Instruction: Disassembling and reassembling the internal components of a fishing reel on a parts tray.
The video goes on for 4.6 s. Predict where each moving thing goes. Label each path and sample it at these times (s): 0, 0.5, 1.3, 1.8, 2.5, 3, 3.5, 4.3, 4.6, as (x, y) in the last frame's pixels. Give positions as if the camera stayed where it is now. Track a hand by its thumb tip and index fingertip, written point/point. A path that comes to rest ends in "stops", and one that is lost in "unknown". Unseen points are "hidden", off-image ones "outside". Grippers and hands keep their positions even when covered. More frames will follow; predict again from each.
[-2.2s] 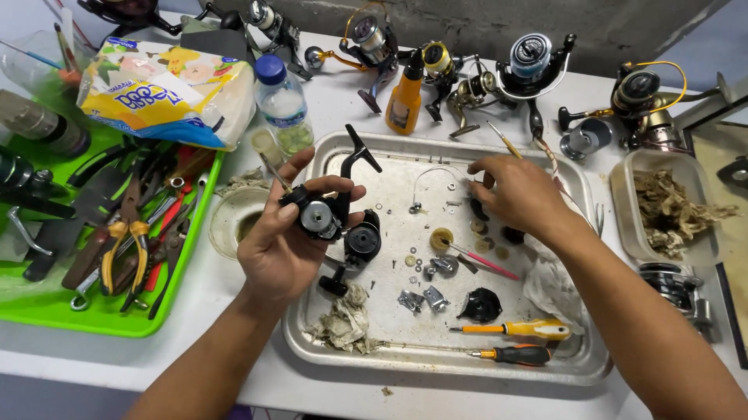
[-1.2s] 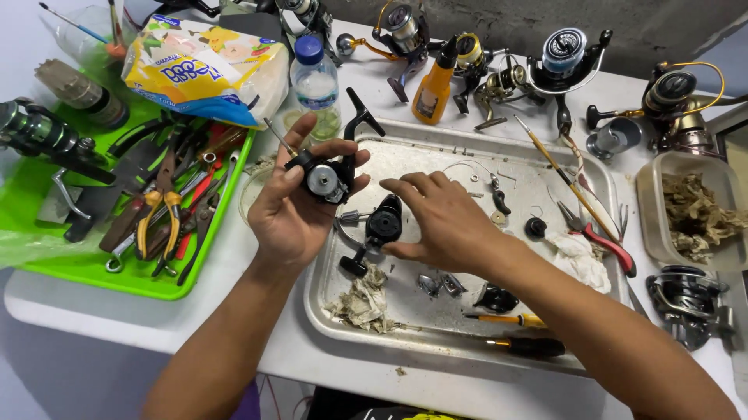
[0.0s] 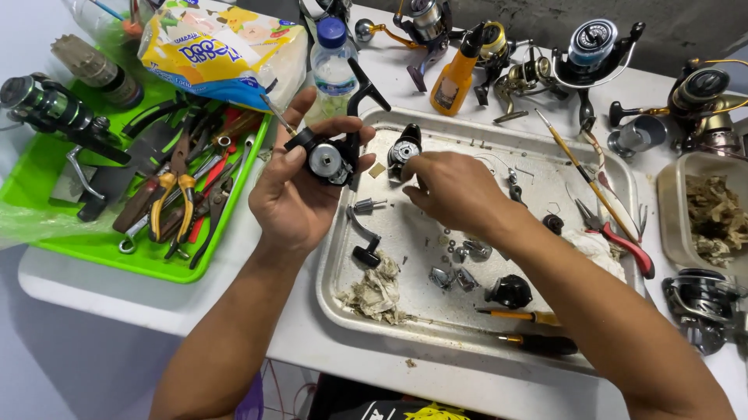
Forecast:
black fishing reel body with exposed gear: (328, 159) (340, 166) (365, 181) (418, 231) (420, 241) (415, 240) (395, 221) stops
pink-handled grease brush: (514, 246) (514, 246) (514, 246) (514, 246) (514, 246) (514, 246) (514, 246) (546, 253) (540, 201)
left hand: (302, 153)/(313, 96) (316, 160)/(329, 102) (355, 174)/(358, 123) (450, 256)/(441, 197) (451, 268)/(448, 211) (443, 267)/(449, 213) (410, 207)/(396, 183) (413, 208)/(397, 187) (414, 210)/(398, 191)
right hand: (409, 189)/(403, 185) (397, 207)/(397, 204) (415, 206)/(416, 199) (460, 257)/(454, 238) (474, 274)/(434, 249) (464, 261)/(438, 241) (508, 237)/(520, 227) (528, 227)/(515, 220) (526, 210)/(510, 206)

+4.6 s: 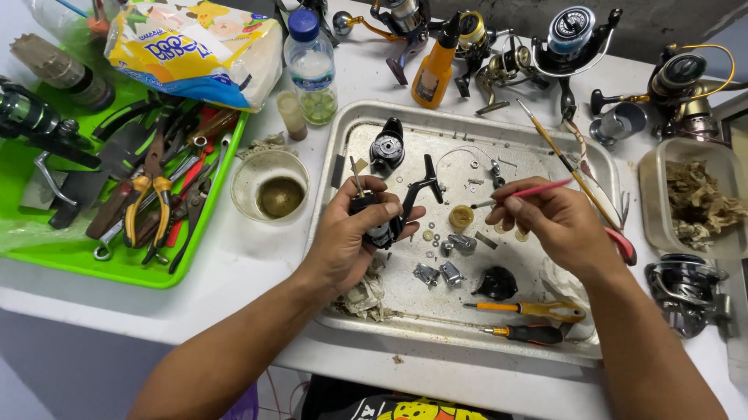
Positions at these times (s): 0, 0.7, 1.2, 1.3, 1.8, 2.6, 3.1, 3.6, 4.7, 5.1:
black fishing reel body with exposed gear: (380, 222) (380, 221) (380, 224) (379, 223) (396, 241) (397, 241) (397, 241) (395, 240) (370, 216) (372, 218)
pink-handled grease brush: (524, 192) (500, 205) (501, 204) (509, 199) (487, 255) (458, 268) (447, 285) (453, 289) (531, 221) (499, 233)
left hand: (397, 206)/(381, 187) (395, 203)/(380, 183) (396, 206)/(382, 185) (394, 205)/(380, 184) (412, 224)/(396, 207) (413, 228)/(399, 211) (413, 227)/(399, 210) (414, 225)/(399, 209) (384, 200)/(366, 184) (390, 202)/(371, 182)
right hand: (510, 202)/(494, 198) (484, 211)/(471, 203) (484, 210)/(471, 204) (492, 208)/(479, 200) (463, 265)/(450, 255) (438, 276)/(423, 265) (444, 284)/(422, 287) (450, 284)/(425, 287) (518, 229)/(517, 209) (499, 242)/(500, 234)

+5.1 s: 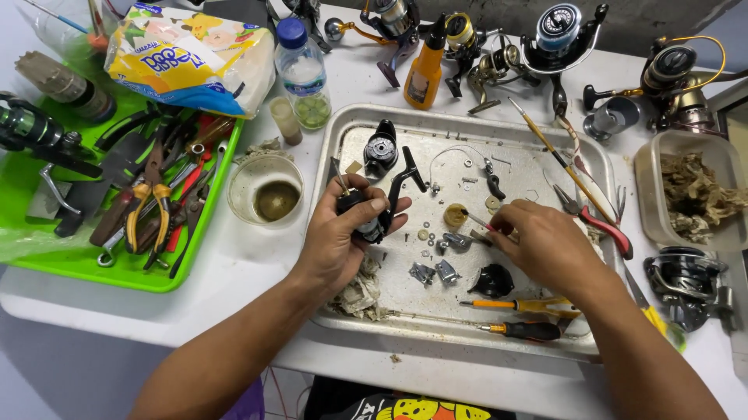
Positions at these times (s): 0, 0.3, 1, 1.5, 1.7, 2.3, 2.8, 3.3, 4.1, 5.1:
black fishing reel body with exposed gear: (366, 218) (368, 220) (381, 228) (383, 230) (385, 234) (380, 234) (382, 235) (387, 237) (399, 241) (411, 249)
orange-yellow screwdriver: (525, 306) (525, 306) (491, 307) (448, 275) (438, 279) (431, 272) (445, 272) (441, 271) (436, 291) (443, 290)
left hand: (383, 201)/(364, 183) (386, 203)/(365, 185) (396, 215)/(380, 194) (401, 221)/(384, 201) (406, 228)/(387, 206) (408, 233)/(390, 210) (414, 239)/(397, 214) (411, 233)/(400, 209) (407, 243)/(416, 212) (424, 260)/(429, 214)
right hand: (495, 238)/(496, 230) (493, 244)/(492, 229) (510, 312)/(524, 303) (475, 273)/(446, 236) (461, 274)/(435, 240) (457, 280)/(430, 243) (458, 285)/(430, 239) (460, 283)/(430, 243) (444, 303)/(411, 271) (441, 304)/(443, 290)

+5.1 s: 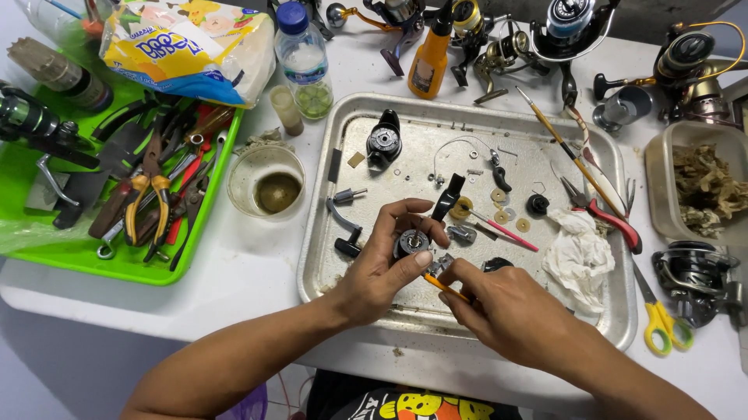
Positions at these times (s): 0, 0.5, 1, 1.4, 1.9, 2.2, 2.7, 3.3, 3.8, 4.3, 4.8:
black fishing reel body with exposed gear: (414, 244) (416, 244) (419, 247) (418, 244) (418, 247) (417, 246) (418, 250) (424, 251) (426, 251) (432, 258) (431, 255)
orange-yellow screwdriver: (448, 289) (448, 289) (442, 283) (436, 278) (436, 278) (433, 276) (433, 276) (438, 277) (552, 332) (543, 344) hidden
left hand: (426, 255)/(432, 208) (430, 259)/(434, 209) (431, 260)/(436, 212) (434, 254)/(436, 212) (420, 235)/(438, 228) (418, 231)/(434, 234) (419, 233)/(440, 232) (426, 243)/(448, 237) (424, 244)/(444, 240) (427, 254)/(449, 252) (430, 254)/(447, 232)
right hand: (443, 298)/(445, 285) (442, 296)/(441, 281) (441, 290)/(454, 294) (442, 287)/(458, 292) (434, 281)/(463, 296) (434, 278)/(458, 291) (432, 285)/(455, 293) (438, 284)/(459, 291) (439, 283)/(449, 287) (439, 279)/(460, 320) (440, 283)/(451, 307)

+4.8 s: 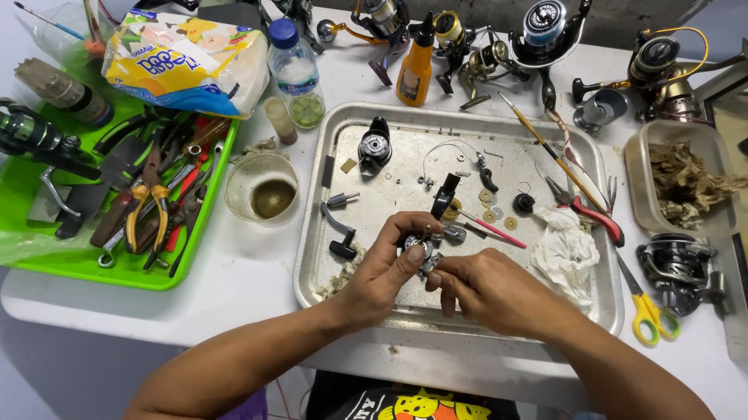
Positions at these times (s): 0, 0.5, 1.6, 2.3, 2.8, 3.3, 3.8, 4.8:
black fishing reel body with exposed gear: (420, 250) (419, 248) (414, 243) (413, 241) (412, 239) (412, 238) (412, 237) (415, 246)
left hand: (418, 248)/(435, 227) (415, 244)/(430, 219) (416, 241)/(429, 214) (416, 240)/(429, 213) (416, 240)/(427, 212) (413, 238)/(426, 211) (414, 237)/(426, 213) (415, 246)/(427, 226)
right hand: (431, 278)/(442, 302) (436, 275)/(444, 294) (430, 278)/(435, 277) (441, 283)/(447, 275) (437, 283)/(446, 278) (435, 281)/(446, 281) (431, 280)/(448, 275) (424, 282)/(437, 295)

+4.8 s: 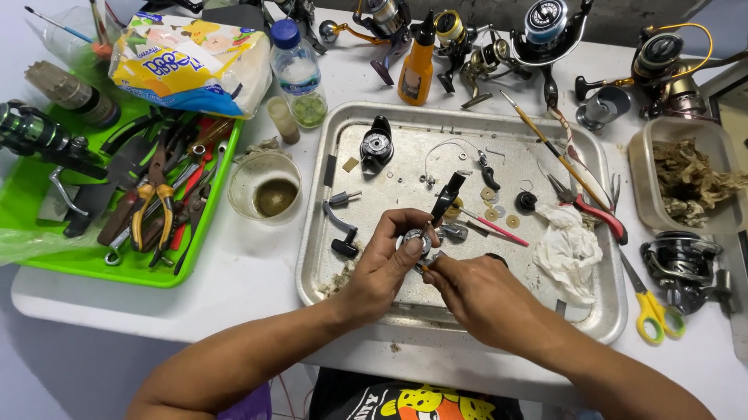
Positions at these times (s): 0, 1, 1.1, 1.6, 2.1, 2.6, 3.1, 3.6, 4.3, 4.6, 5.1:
black fishing reel body with exposed gear: (417, 243) (390, 221) (388, 222) (388, 226) (388, 227) (387, 226) (351, 197) (363, 203) (390, 221) (403, 231) (413, 239)
orange-yellow screwdriver: hidden (439, 281) (434, 283) (433, 294) (466, 295) stops
black reel side cover: (496, 259) (496, 259) (496, 259) (496, 259) (496, 259) (496, 259) (496, 259) (485, 265) (481, 254) (466, 252) (446, 249)
left hand: (417, 243)/(430, 224) (361, 189)/(385, 174) (356, 186)/(387, 175) (366, 193)/(388, 172) (369, 196)/(389, 171) (363, 193)/(388, 167) (320, 165)/(346, 142) (333, 170)/(362, 151) (373, 200)/(390, 166) (394, 227)/(402, 174) (402, 264)/(404, 172)
right hand: (426, 280)/(439, 292) (436, 286)/(453, 286) (433, 287)/(446, 286) (435, 295)/(449, 295) (466, 258)/(479, 272) (478, 233)/(472, 218) (520, 207)/(523, 220) (491, 283)/(494, 247) (488, 285)/(480, 233) (469, 277)/(465, 230) (446, 266)/(452, 221)

